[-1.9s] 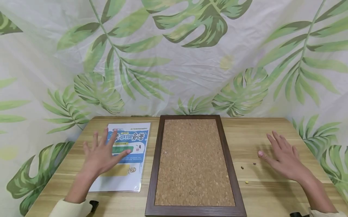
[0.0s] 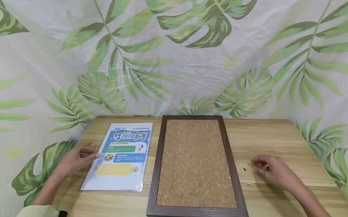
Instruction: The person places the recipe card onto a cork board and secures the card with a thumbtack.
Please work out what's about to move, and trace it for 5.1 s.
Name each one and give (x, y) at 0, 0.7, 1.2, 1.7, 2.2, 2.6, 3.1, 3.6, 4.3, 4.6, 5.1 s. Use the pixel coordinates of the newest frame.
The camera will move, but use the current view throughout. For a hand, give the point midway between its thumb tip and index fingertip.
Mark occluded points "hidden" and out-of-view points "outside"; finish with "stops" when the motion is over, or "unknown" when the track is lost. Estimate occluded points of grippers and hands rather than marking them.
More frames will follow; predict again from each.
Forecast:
laminated recipe card: (121, 156) (121, 156) (121, 155) (123, 156) (120, 155) (118, 153) (120, 146) (146, 147) (170, 152) (177, 156) (185, 156)
purple thumbtack: hidden (256, 165) (257, 164) hidden hidden hidden hidden hidden hidden hidden (223, 152)
left hand: (90, 148) (94, 149) (97, 148) (96, 148) (93, 147) (90, 144) (89, 139) (112, 140) (138, 143) (146, 144) (154, 146)
right hand: (245, 166) (248, 164) (249, 162) (246, 165) (244, 166) (242, 164) (237, 162) (234, 160) (224, 155) (220, 154) (216, 151)

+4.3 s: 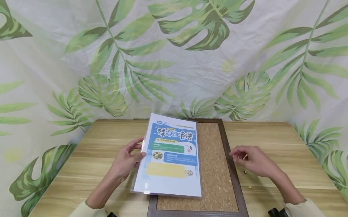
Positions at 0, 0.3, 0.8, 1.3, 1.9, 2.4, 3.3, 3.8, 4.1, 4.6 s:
laminated recipe card: (170, 154) (177, 157) (186, 157) (192, 158) (196, 161) stops
purple thumbtack: hidden hidden (223, 153) (218, 148) (209, 142) (197, 137) (183, 132) (179, 132) (177, 131) (175, 129)
left hand: (139, 145) (146, 146) (154, 148) (160, 149) (165, 153) stops
right hand: (225, 157) (220, 156) (216, 153) (210, 149) (201, 143) (190, 138) (176, 133) (172, 132) (171, 131) (168, 128)

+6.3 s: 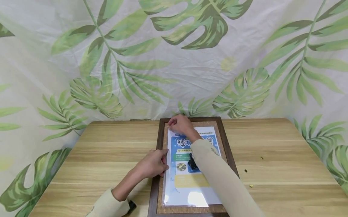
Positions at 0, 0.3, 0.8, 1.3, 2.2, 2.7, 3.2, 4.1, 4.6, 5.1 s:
green thumbtack: (246, 171) (246, 171) (246, 171) (246, 171) (246, 171) (246, 171) (246, 171) (246, 171) (246, 172) (241, 163)
right hand: (163, 126) (165, 127) (174, 131) (184, 137) (200, 148) (211, 151) (223, 156) (235, 169) (236, 170) (230, 162)

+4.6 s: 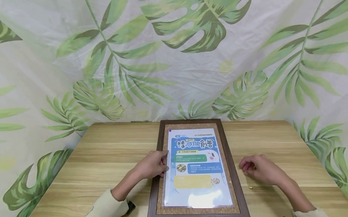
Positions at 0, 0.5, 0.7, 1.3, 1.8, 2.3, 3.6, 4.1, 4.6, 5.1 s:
green thumbtack: (245, 172) (240, 164) (237, 160) (225, 151) (217, 143) (214, 140) (213, 128) stops
right hand: (235, 170) (230, 163) (227, 160) (217, 150) (209, 144) (207, 140) (205, 128) stops

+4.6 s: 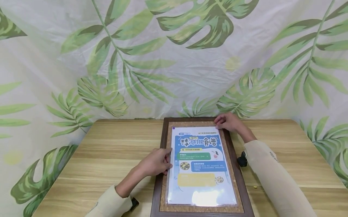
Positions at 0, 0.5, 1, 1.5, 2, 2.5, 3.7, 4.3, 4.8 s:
right hand: (209, 125) (208, 124) (210, 125) (214, 131) (220, 139) (225, 149) (237, 174) (243, 181) (245, 189)

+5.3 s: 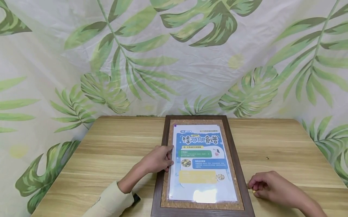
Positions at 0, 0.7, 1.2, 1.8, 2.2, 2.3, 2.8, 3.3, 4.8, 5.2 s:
yellow thumbtack: (254, 192) (255, 196) (248, 195) (235, 192) (224, 191) (222, 189) (209, 187) (192, 191) (168, 198) (169, 197)
right hand: (244, 191) (243, 194) (237, 193) (224, 190) (214, 189) (212, 188) (200, 186) (183, 189) (164, 194) (165, 192)

